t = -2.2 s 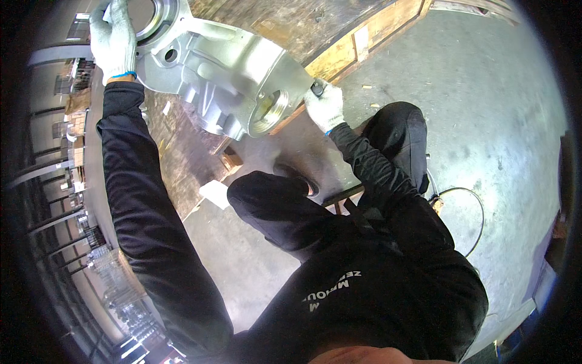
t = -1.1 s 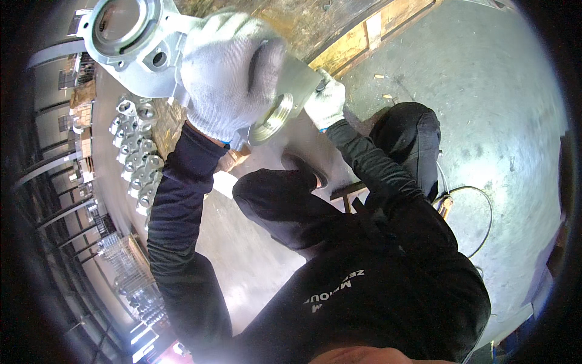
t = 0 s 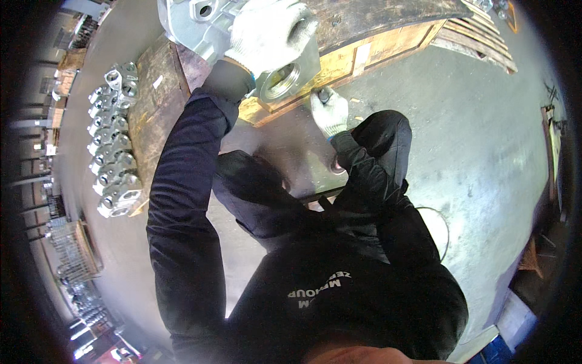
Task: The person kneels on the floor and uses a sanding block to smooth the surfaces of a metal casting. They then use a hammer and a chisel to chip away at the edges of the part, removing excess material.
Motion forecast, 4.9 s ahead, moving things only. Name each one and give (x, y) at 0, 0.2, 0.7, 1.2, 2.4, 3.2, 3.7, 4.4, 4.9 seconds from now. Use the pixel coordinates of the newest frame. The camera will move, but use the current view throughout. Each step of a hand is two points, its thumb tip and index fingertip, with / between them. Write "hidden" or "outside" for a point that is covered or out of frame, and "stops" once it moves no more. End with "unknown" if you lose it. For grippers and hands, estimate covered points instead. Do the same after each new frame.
large silver metal casting: (235, 32) (234, 28) (223, 38) (229, 54) (232, 46) (225, 23) (220, 26) (221, 26) (234, 30)
small blue and black hand tool: (324, 96) (324, 84) (324, 83) hidden (315, 93) (317, 108) (302, 117) (316, 106) (320, 111)
left hand: (301, 28)/(287, 15) (303, 32)/(294, 18) (316, 48)/(309, 32) (322, 44)/(314, 32) (321, 30)/(310, 24) (318, 21)/(306, 15) (299, 50)/(297, 40) (305, 54)/(285, 55) (297, 92)/(286, 85)
right hand: (311, 94)/(317, 98) (310, 82)/(314, 86) (306, 78)/(308, 76) (334, 79)/(320, 66) (310, 98)/(314, 88) (302, 111)/(315, 103) (285, 106)/(295, 104) (301, 98)/(305, 100) (305, 103)/(307, 102)

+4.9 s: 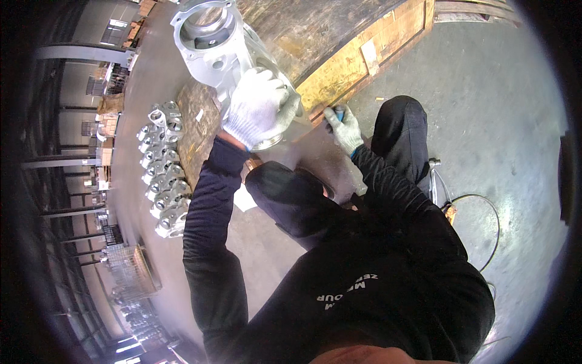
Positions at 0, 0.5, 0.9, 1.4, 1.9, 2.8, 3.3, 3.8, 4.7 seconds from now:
large silver metal casting: (232, 68) (243, 58) (243, 56) (242, 60) (240, 68) (234, 72) (232, 71) (232, 74) (233, 78)
small blue and black hand tool: (338, 116) (305, 99) (300, 101) (301, 103) (316, 128) (329, 127) (339, 121) (295, 42) (291, 41)
left hand: (295, 102)/(285, 99) (269, 99)/(264, 76) (264, 102)/(263, 77) (278, 97)/(265, 74) (280, 94)/(266, 72) (276, 106)/(258, 79) (281, 95)/(263, 70) (279, 103)/(251, 81) (268, 98)/(252, 79)
right hand: (322, 110)/(326, 110) (295, 104)/(298, 104) (288, 103)/(290, 103) (292, 107)/(295, 105) (304, 130)/(308, 123) (310, 133)/(314, 125) (319, 125)/(327, 124) (288, 47)/(291, 36) (283, 46)/(288, 38)

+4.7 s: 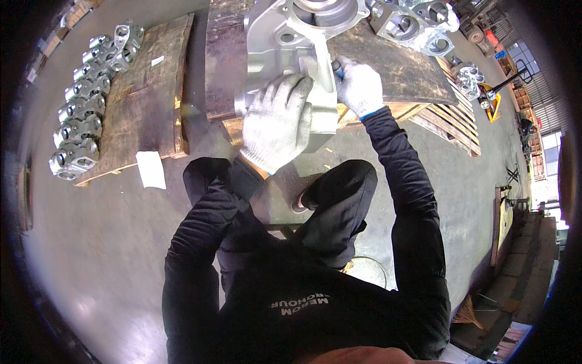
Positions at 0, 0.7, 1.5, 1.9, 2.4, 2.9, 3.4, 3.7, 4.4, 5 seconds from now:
large silver metal casting: (291, 62) (290, 63) (294, 63) (292, 60) (296, 53) (320, 41) (330, 35) (328, 44) (322, 47) (333, 48)
small blue and black hand tool: (338, 71) (342, 96) (342, 118) (336, 140) (328, 146) (382, 112) (365, 34) (355, 27) (334, 28) hidden
left hand: (304, 107)/(310, 80) (304, 103)/(308, 79) (305, 102)/(307, 78) (305, 104)/(307, 80) (301, 106)/(310, 79) (374, 96)/(368, 63) (358, 75)/(339, 28) outside outside outside
right hand: (329, 69)/(337, 67) (337, 93)/(344, 93) (337, 114)/(345, 115) (332, 139)/(338, 137) (308, 140)/(313, 139) (372, 104)/(370, 114) (363, 32)/(368, 29) (353, 28)/(360, 27) (336, 34)/(342, 36) outside/(349, 2)

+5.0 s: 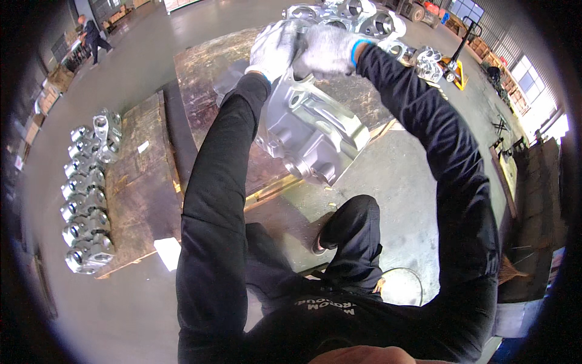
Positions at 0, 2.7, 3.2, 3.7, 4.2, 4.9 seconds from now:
long metal file with teal handle: hidden (352, 248) (353, 250) (356, 246) (371, 233) (395, 210)
right hand: (304, 67)/(312, 65) (349, 274)/(353, 270) (352, 269)/(359, 266) (355, 261)/(362, 264) (364, 253)/(370, 255) (388, 218)/(389, 221)

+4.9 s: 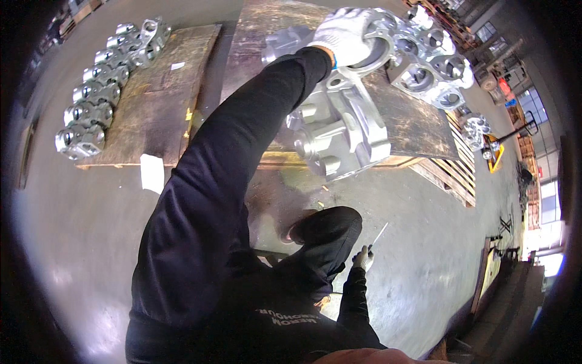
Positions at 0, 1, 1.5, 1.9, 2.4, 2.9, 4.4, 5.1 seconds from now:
large silver metal casting: (344, 105) (304, 93) (289, 93) (299, 96) (307, 91) (303, 92) (301, 86) (313, 102)
long metal file with teal handle: (375, 241) (273, 157) (329, 139) (341, 124) (321, 86) (324, 75) (325, 66) (319, 97)
left hand: (370, 35)/(371, 10) (356, 31)/(360, 18) (373, 53)/(373, 34) (370, 76)/(356, 58) (334, 21)/(344, 20) (329, 20)/(348, 20) (345, 19)/(335, 17) (360, 66)/(370, 57)
right hand: (365, 245)/(364, 248) (267, 167)/(273, 155) (315, 167)/(319, 163) (343, 165)/(346, 146) (347, 127)/(338, 107) (351, 116)/(333, 103) (334, 118)/(326, 97) (333, 138)/(325, 117)

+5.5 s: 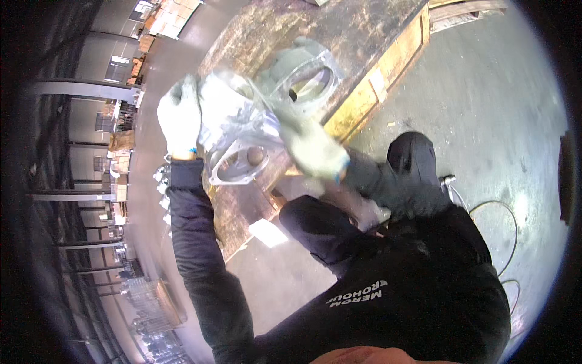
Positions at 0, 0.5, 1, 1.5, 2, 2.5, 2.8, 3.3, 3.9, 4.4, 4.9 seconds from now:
long metal file with teal handle: (261, 96) (259, 97) (267, 103) (268, 105) (258, 93) (260, 98) (263, 102) (260, 96) (252, 86) (265, 103) (259, 95)
right hand: (287, 125)/(276, 100) (291, 134)/(282, 120) (292, 133)/(284, 112) (287, 126)/(272, 129) (276, 111)/(265, 109) (285, 133)/(269, 134) (278, 116)/(264, 119) (280, 110)/(272, 120) (276, 103)/(262, 111) (278, 114)/(268, 119) (277, 112)/(262, 118)

